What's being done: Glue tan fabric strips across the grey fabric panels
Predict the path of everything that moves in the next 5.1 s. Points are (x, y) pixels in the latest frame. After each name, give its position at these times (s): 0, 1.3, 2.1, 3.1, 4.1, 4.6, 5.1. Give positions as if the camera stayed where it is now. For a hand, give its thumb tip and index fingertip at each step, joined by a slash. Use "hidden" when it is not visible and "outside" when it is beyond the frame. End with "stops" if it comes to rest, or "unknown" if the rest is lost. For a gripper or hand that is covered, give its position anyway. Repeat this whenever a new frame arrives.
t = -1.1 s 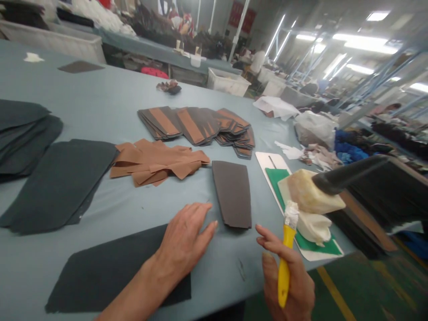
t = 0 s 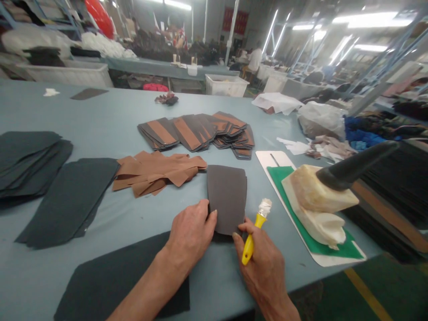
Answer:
yellow-handled glue brush: (255, 232) (289, 224) (281, 224) (277, 218) (262, 178) (262, 166) (247, 186)
grey fabric panel: (227, 198) (219, 204) (220, 203) (219, 202) (217, 201) (216, 203) (216, 204)
stack of grey fabric panels: (227, 202) (219, 210) stops
left hand: (212, 212)/(211, 215) (221, 223)/(225, 216) (221, 221)/(225, 215) (220, 220)/(227, 214) (218, 220)/(225, 214) (218, 221)/(225, 216) (256, 247)/(242, 215)
right hand: (237, 234)/(239, 228) (305, 214)/(284, 220) (286, 211)/(275, 223) (284, 201)/(273, 219) (267, 162)/(259, 176) (268, 152)/(259, 165) (247, 170)/(241, 186)

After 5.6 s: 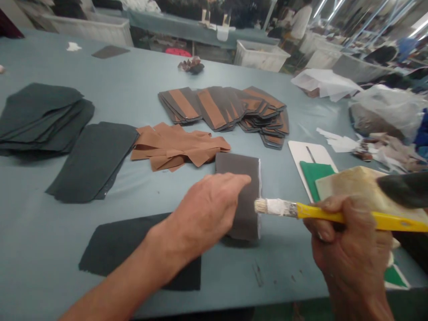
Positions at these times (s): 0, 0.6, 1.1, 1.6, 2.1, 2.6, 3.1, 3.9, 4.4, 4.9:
yellow-handled glue brush: (280, 187) (271, 198) (270, 203) (286, 252) (291, 226) (284, 239) (362, 220) (264, 201) (253, 182) (247, 160)
left hand: (235, 194)/(250, 186) (240, 167)/(235, 181) (244, 170)/(236, 184) (245, 174)/(235, 189) (247, 178)/(235, 193) (248, 177)/(234, 194) (263, 228)/(256, 216) (274, 252)/(271, 214) (279, 258)/(271, 217) (277, 254)/(270, 220)

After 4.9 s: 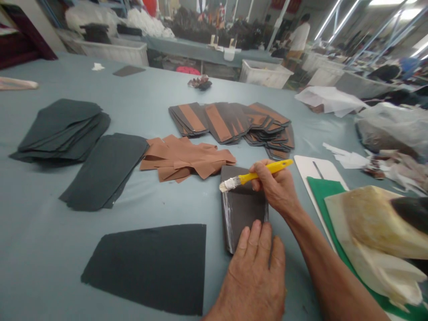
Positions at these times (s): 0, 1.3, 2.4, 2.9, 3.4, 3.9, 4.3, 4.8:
yellow-handled glue brush: (255, 176) (255, 154) (256, 182) (249, 158) (296, 176) (309, 195) (317, 196) (323, 198)
grey fabric panel: (245, 204) (245, 205) (244, 207) (245, 206) (246, 205) (254, 213) (250, 206) (252, 206)
left hand: (287, 278)/(278, 239) (285, 277)/(276, 239) (285, 282)/(277, 239) (286, 277)/(278, 240) (294, 282)/(285, 239) (259, 224)/(263, 205) (246, 259)/(256, 228) (239, 236)/(255, 237)
right hand: (255, 161)/(249, 173) (252, 141)/(250, 155) (255, 162)/(251, 180) (246, 140)/(244, 158) (311, 162)/(290, 172) (336, 186)/(308, 192) (346, 189)/(315, 193) (352, 193)/(320, 194)

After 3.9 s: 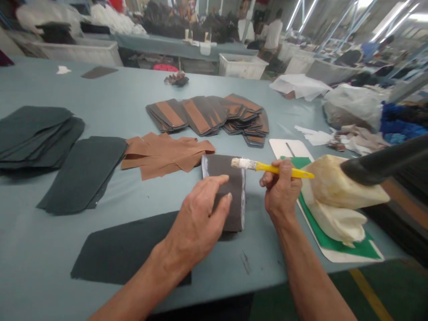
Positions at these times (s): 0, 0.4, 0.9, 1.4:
yellow-handled glue brush: (272, 169) (277, 169) (281, 169) (297, 206)
grey fabric panel: (225, 190) (227, 188) (226, 186) (141, 152)
left hand: (229, 198)/(233, 183) (226, 233)/(233, 205) (217, 213)/(231, 212) (99, 155)/(101, 148)
right hand: (288, 156)/(272, 167) (294, 158)/(277, 167) (298, 160)/(280, 167) (277, 197)/(265, 188)

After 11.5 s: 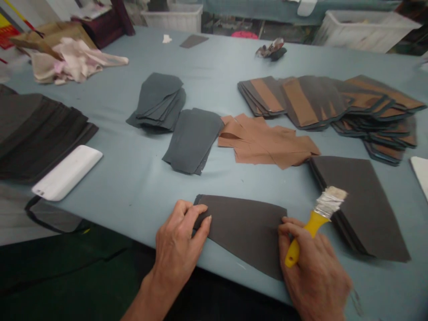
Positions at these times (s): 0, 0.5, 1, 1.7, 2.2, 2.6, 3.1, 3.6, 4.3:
yellow-handled glue brush: (314, 225) (313, 225) (312, 222) (317, 227) (278, 215) (225, 206) (217, 206) (264, 213) (293, 224)
grey fabric panel: (242, 231) (241, 233) (243, 231) (244, 231) (235, 223) (233, 230) (235, 221) (239, 221) (244, 228)
left hand: (204, 216)/(206, 210) (197, 210)/(199, 200) (206, 213)/(206, 199) (245, 240)/(250, 224) (252, 249)/(250, 224) (254, 249)/(256, 217) (240, 249)/(253, 232) (238, 246)/(249, 222) (244, 246)/(252, 224)
right hand: (283, 228)/(282, 228) (285, 228)/(282, 229) (288, 228)/(281, 226) (284, 232)/(283, 230) (251, 223)/(251, 223) (215, 232)/(212, 221) (197, 249)/(213, 221) (250, 255)/(246, 219) (261, 247)/(272, 223)

